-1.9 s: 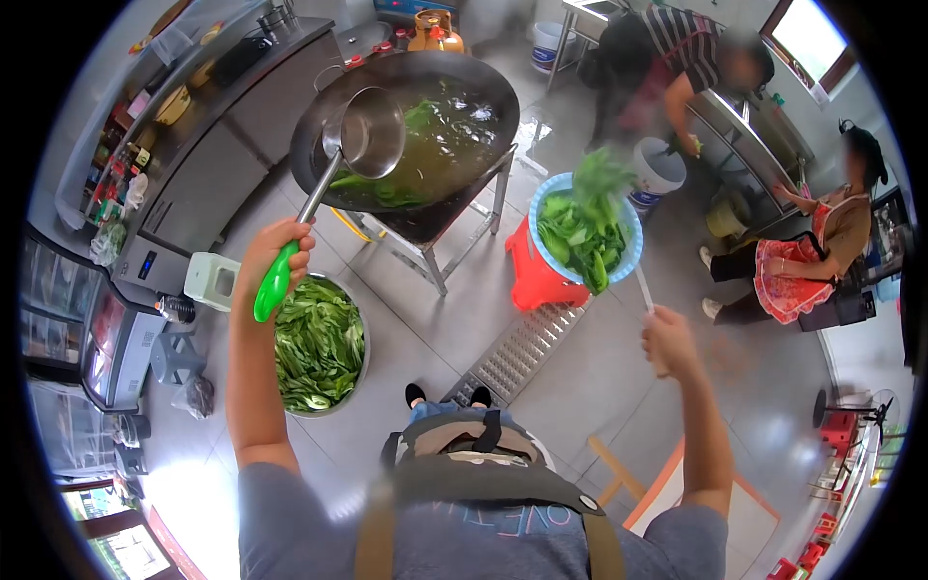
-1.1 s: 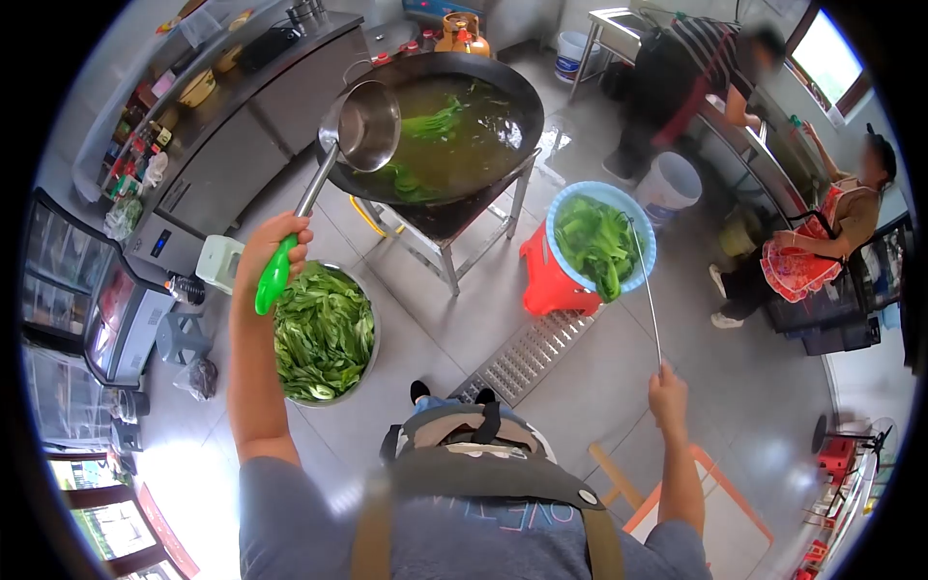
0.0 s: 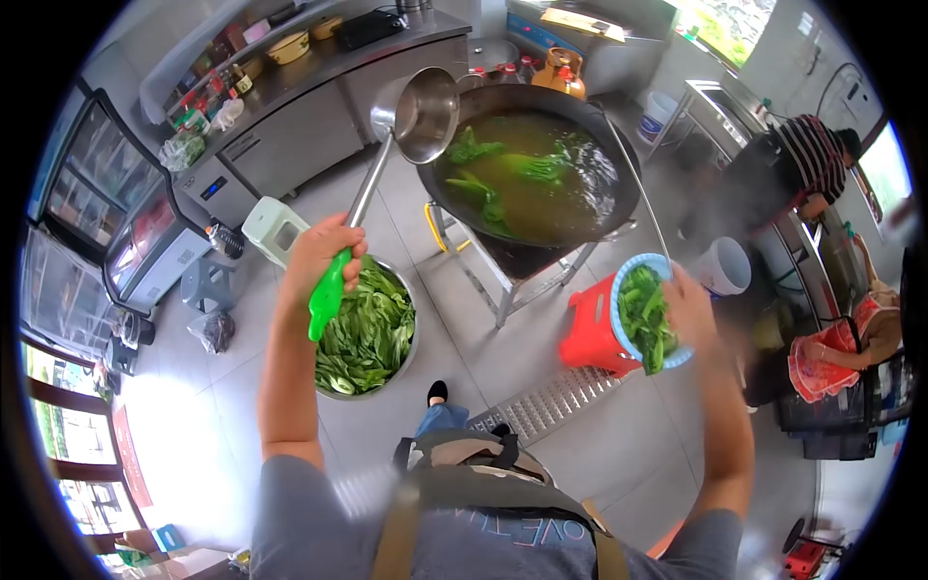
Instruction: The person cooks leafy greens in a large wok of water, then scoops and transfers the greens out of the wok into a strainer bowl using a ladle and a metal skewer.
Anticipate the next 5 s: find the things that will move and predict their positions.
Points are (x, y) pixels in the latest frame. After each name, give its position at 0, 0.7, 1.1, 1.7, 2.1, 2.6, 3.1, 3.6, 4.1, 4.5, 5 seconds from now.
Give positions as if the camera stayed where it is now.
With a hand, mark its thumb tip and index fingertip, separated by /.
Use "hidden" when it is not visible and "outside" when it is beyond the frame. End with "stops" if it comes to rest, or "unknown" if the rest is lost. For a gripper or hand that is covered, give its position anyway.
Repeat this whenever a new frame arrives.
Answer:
steel ladle with green handle: (384, 151) (334, 120) (329, 128) (359, 148) (436, 168) (457, 169) (419, 141) (372, 107) (293, 133) (301, 201) (384, 319)
long hooked metal skewer: (645, 200) (493, 220) (493, 231) (596, 204) (736, 297) (683, 367) (690, 373) (587, 177) (468, 127) (573, 158) (680, 388)
bunch of large cooked green leaves: hidden (453, 165) (434, 173) (525, 120) (687, 181) (671, 304) (663, 304) hidden hidden hidden hidden
small sprig of cooked greens: hidden hidden (498, 135) (498, 135) (498, 135) (498, 135) (498, 135) (498, 135) (492, 97) (563, 80) (688, 269)
left hand: (358, 228)/(357, 229) (311, 174)/(318, 175) (310, 178)/(313, 180) (336, 206)/(337, 209) (404, 223)/(406, 226) (421, 217)/(424, 217) (385, 185)/(387, 188) (354, 163)/(354, 168) (272, 202)/(281, 195) (278, 257)/(287, 252) (354, 362)/(362, 360)
right hand: (667, 284)/(667, 265) (524, 256)/(524, 262) (554, 271)/(523, 274) (654, 332)/(619, 309) (742, 431)/(725, 403) (657, 442)/(669, 427) (663, 447)/(679, 432) (584, 231)/(579, 234) (479, 168)/(478, 169) (567, 267)/(569, 251) (662, 450)/(677, 429)

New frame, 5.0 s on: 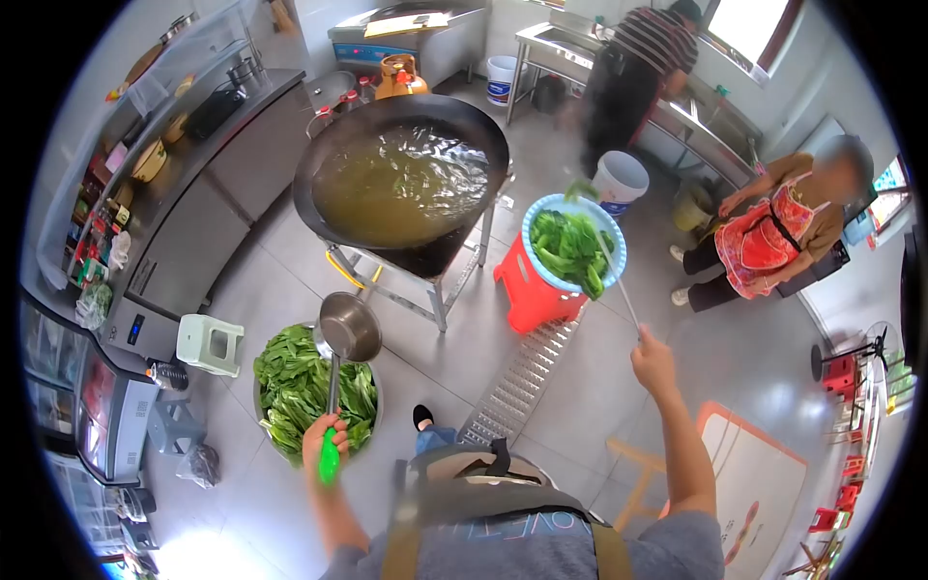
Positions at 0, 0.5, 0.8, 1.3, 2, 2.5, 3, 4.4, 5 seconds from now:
steel ladle with green handle: (335, 364) (412, 405) (416, 408) (535, 433) (693, 579) (707, 579) outside (720, 554) hidden
long hooked metal skewer: (624, 290) (634, 316) (628, 300) (645, 464) outside outside outside hidden hidden
left hand: (329, 415)/(335, 410) (404, 457)/(407, 455) (405, 461)/(405, 460) (465, 476)/(482, 472) outside outside outside (473, 556)/(466, 552) (400, 538)/(399, 536)
right hand: (639, 349)/(641, 325) (652, 379)/(657, 358) (617, 374)/(630, 356) (588, 524)/(588, 522) outside outside outside (683, 566)/(695, 569) unknown

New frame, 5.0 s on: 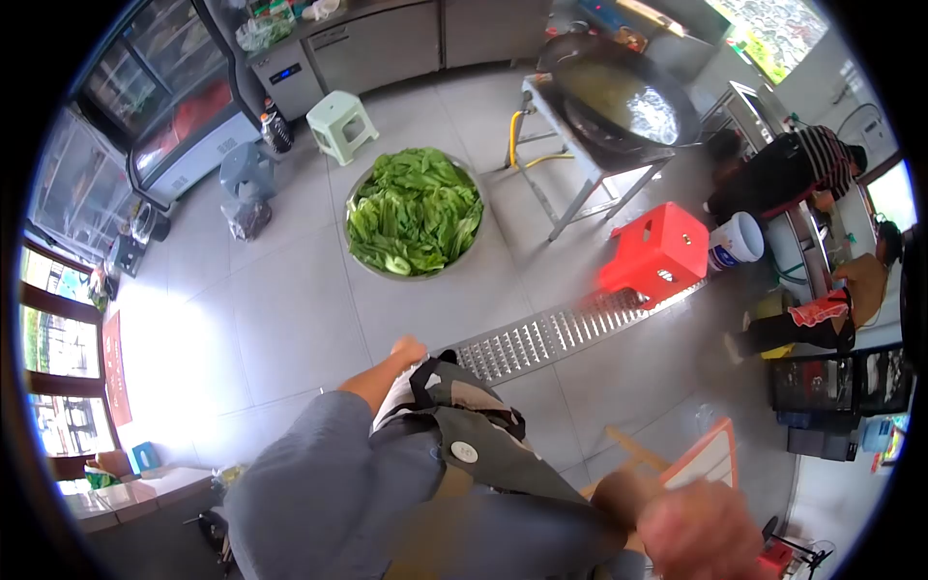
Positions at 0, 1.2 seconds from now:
left hand: (421, 351)/(418, 352) (337, 414)/(338, 417)
right hand: outside (439, 414)/(456, 415)

